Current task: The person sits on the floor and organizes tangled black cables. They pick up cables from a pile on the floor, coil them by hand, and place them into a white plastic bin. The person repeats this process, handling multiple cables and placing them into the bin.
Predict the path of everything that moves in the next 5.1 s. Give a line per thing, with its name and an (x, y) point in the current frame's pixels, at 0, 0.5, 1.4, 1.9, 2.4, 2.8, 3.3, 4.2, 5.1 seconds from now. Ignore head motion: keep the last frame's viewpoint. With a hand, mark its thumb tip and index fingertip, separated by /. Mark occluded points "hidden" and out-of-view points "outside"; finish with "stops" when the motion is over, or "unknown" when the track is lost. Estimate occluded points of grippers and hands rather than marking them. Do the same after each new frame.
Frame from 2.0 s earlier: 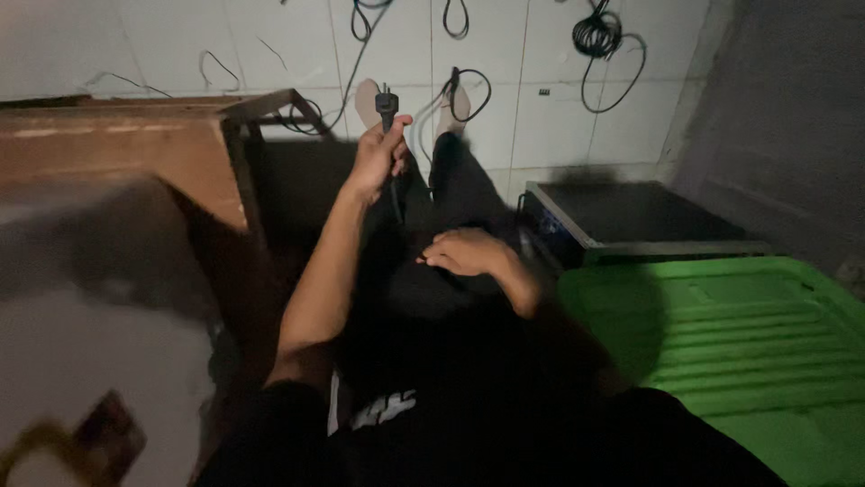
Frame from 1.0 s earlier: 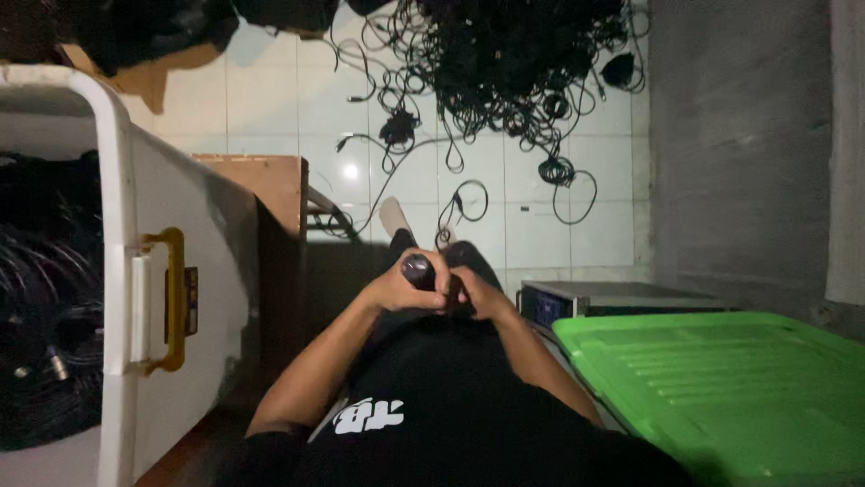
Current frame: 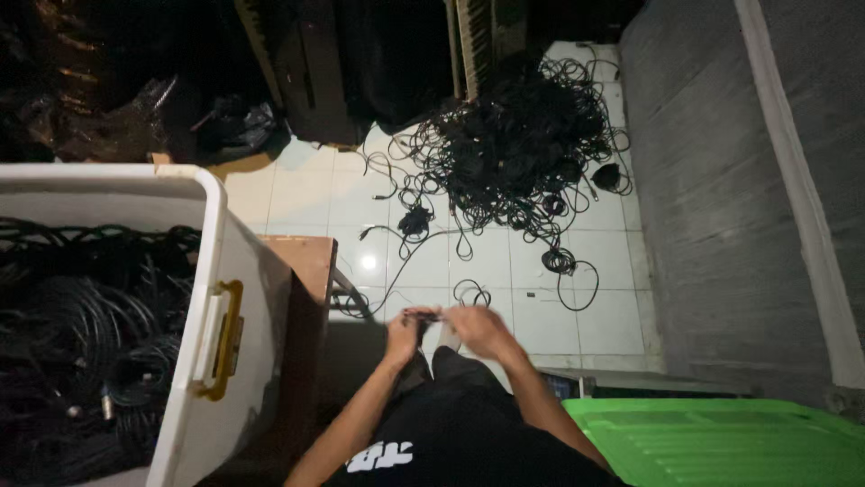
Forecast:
short black power cord with plug: (427, 318) (446, 339) (432, 313) (433, 318) (415, 293) (446, 340) (409, 293) (430, 294) (431, 259)
left hand: (416, 302)/(433, 303) (451, 350)/(457, 378) (421, 300)/(434, 325) (440, 320)/(439, 324) (400, 262)/(426, 267) (446, 347)/(452, 376) (408, 266)/(417, 255) (439, 285)/(443, 264) (431, 237)/(437, 246)
right hand: (450, 313)/(456, 331) (453, 301)/(462, 315) (447, 303)/(453, 314) (454, 313)/(459, 316) (443, 328)/(436, 336) (467, 307)/(474, 306) (443, 348)/(434, 346) (448, 331)/(439, 330) (436, 282)/(448, 249)

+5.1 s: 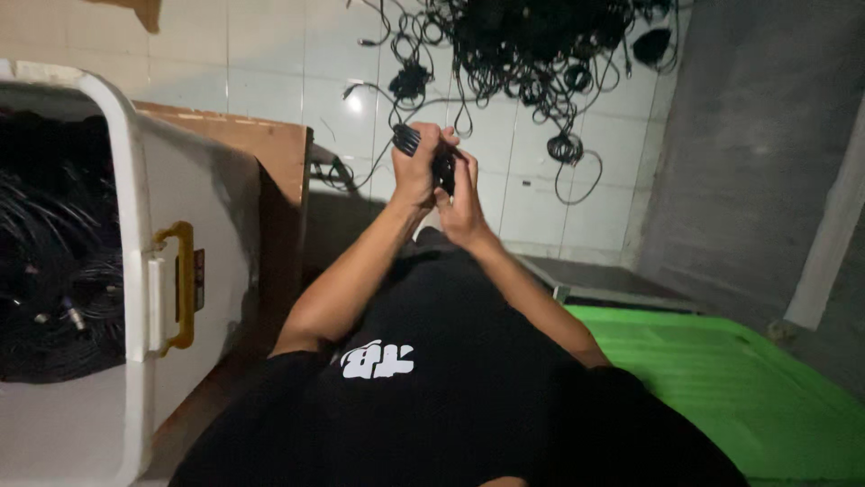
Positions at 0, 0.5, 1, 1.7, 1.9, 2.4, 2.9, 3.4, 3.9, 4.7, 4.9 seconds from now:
short black power cord with plug: (430, 154) (433, 148) (422, 195) (307, 255) (291, 295) (254, 310) (231, 319) (163, 311) (70, 263) (205, 224) (181, 239)
left hand: (433, 127)/(439, 138) (451, 151)/(456, 148) (417, 175)/(406, 148) (267, 281)/(253, 254) (257, 324)/(250, 300) (224, 339)/(194, 309) (208, 353)/(158, 319) (162, 319)/(110, 291) (109, 269)/(40, 267) (203, 249)/(182, 222) (161, 236)/(152, 217)
right hand: (433, 184)/(452, 145) (453, 156)/(457, 145) (426, 178)/(423, 170) (332, 222)/(304, 189) (321, 267)/(288, 244) (278, 269)/(240, 264) (250, 270)/(200, 266) (189, 274)/(109, 285) (73, 236)/(5, 251) (243, 210)/(206, 221) (218, 227)/(192, 243)

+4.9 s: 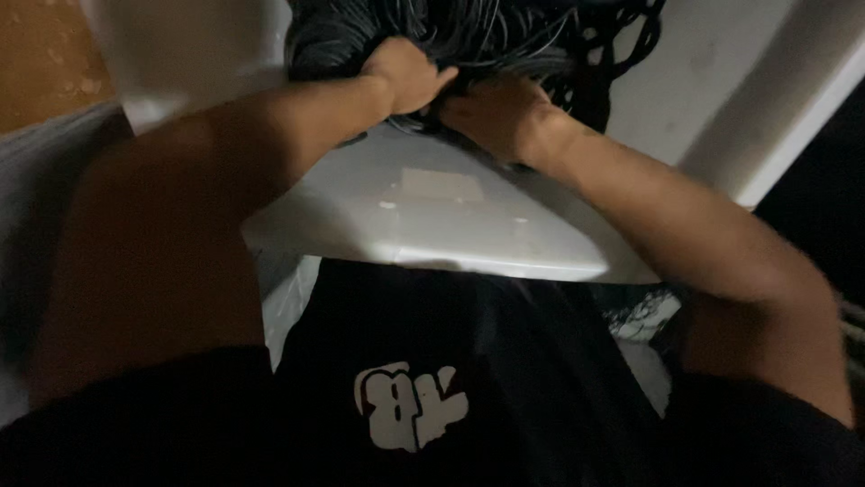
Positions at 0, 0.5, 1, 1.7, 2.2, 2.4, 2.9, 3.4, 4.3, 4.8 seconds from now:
short black power cord with plug: (441, 103) (434, 81) (433, 94) hidden hidden hidden hidden hidden hidden hidden
left hand: (427, 83)/(439, 66) (387, 71)/(434, 34) (376, 120)/(411, 83) (547, 279)/(581, 182) outside outside outside outside/(598, 474) (561, 375)/(557, 365) unknown
right hand: (483, 133)/(450, 117) (485, 106)/(442, 91) (488, 116)/(440, 100) (652, 180)/(627, 101) outside outside outside outside (570, 448)/(566, 440) (566, 419)/(563, 415)

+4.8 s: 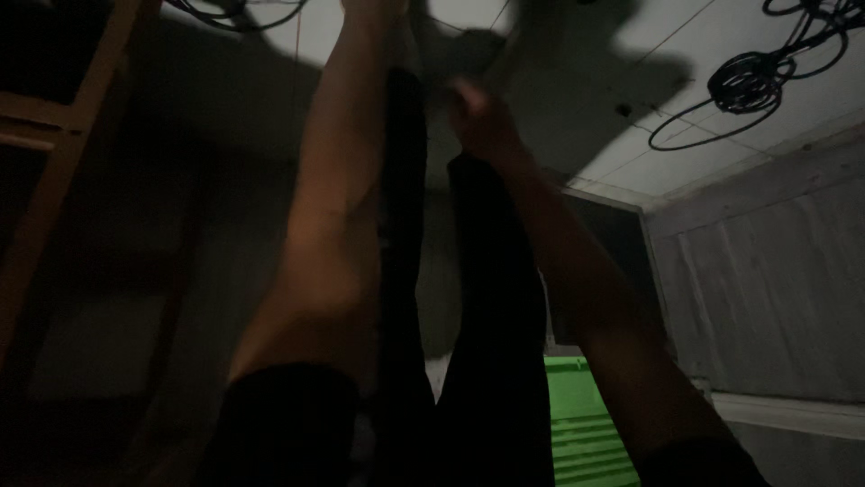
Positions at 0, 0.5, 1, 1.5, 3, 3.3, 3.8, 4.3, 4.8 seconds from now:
long black audio cable with metal connector: (243, 19) (256, 12) (260, 7) (417, 53) outside outside outside outside outside
right hand: (450, 97)/(447, 90) (431, 44)/(422, 32) (445, 42)/(450, 10) (468, 86)/(487, 84) outside outside outside outside outside

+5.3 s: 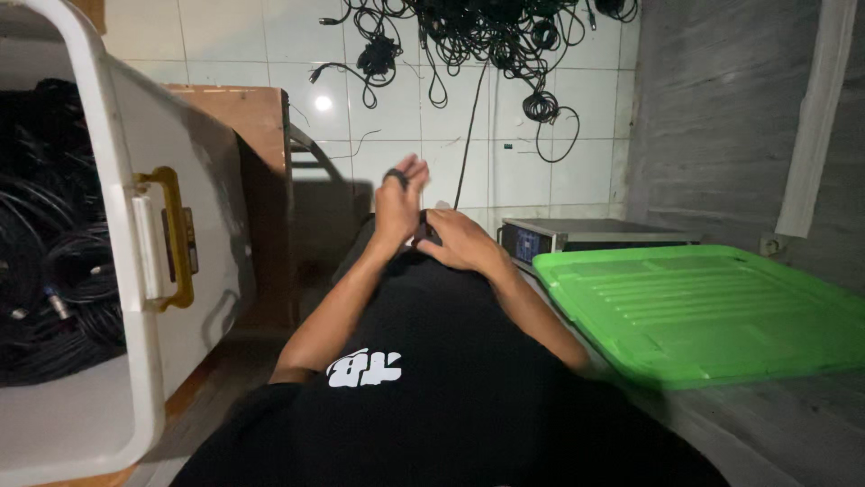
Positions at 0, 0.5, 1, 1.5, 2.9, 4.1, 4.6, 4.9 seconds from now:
long black audio cable with metal connector: (409, 206) (366, 170) (411, 197) (443, 231) (418, 173) (408, 214) (455, 183) (425, 207)
left hand: (416, 171)/(411, 154) (387, 156)/(384, 132) (394, 187)/(423, 203) (453, 216)/(438, 248) (428, 176)/(422, 182) (425, 196)/(417, 226) (457, 158)/(447, 184) (443, 177)/(438, 220)
right hand: (421, 245)/(426, 228) (437, 251)/(450, 257) (435, 185)/(428, 198) (439, 224)/(463, 215) (449, 177)/(461, 187) (463, 127)/(467, 147) (453, 204)/(460, 206) (458, 158)/(468, 157)

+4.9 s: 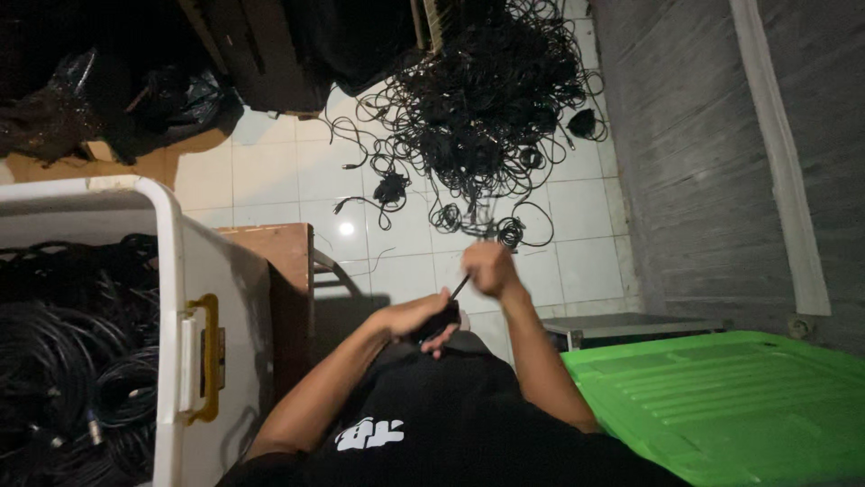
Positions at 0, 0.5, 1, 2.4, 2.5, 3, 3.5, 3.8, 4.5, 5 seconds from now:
long black audio cable with metal connector: (437, 319) (448, 291) (358, 238) (449, 310) (458, 313) (432, 303) (379, 270) (387, 271) (410, 255) (404, 244)
knotted black cable with plug: hidden hidden (471, 260) (449, 269) (454, 279) (478, 277) (460, 298) (485, 292) (494, 283) (469, 305)
left hand: (446, 292)/(449, 331) (456, 288)/(447, 303) (381, 233)/(395, 250) (464, 335)/(468, 328) (470, 337)/(472, 330) (458, 316)/(465, 310) (413, 272)/(408, 272) (423, 279)/(415, 278) (446, 262)/(439, 258) (438, 278)/(423, 274)
right hand: (462, 274)/(472, 272) (474, 317)/(488, 327) (456, 306)/(465, 319) (461, 307)/(466, 282) (471, 291)/(459, 286) (471, 284)/(471, 268) (457, 307)/(464, 289) (497, 285)/(491, 276) (495, 268)/(489, 271) (497, 279)/(497, 273)

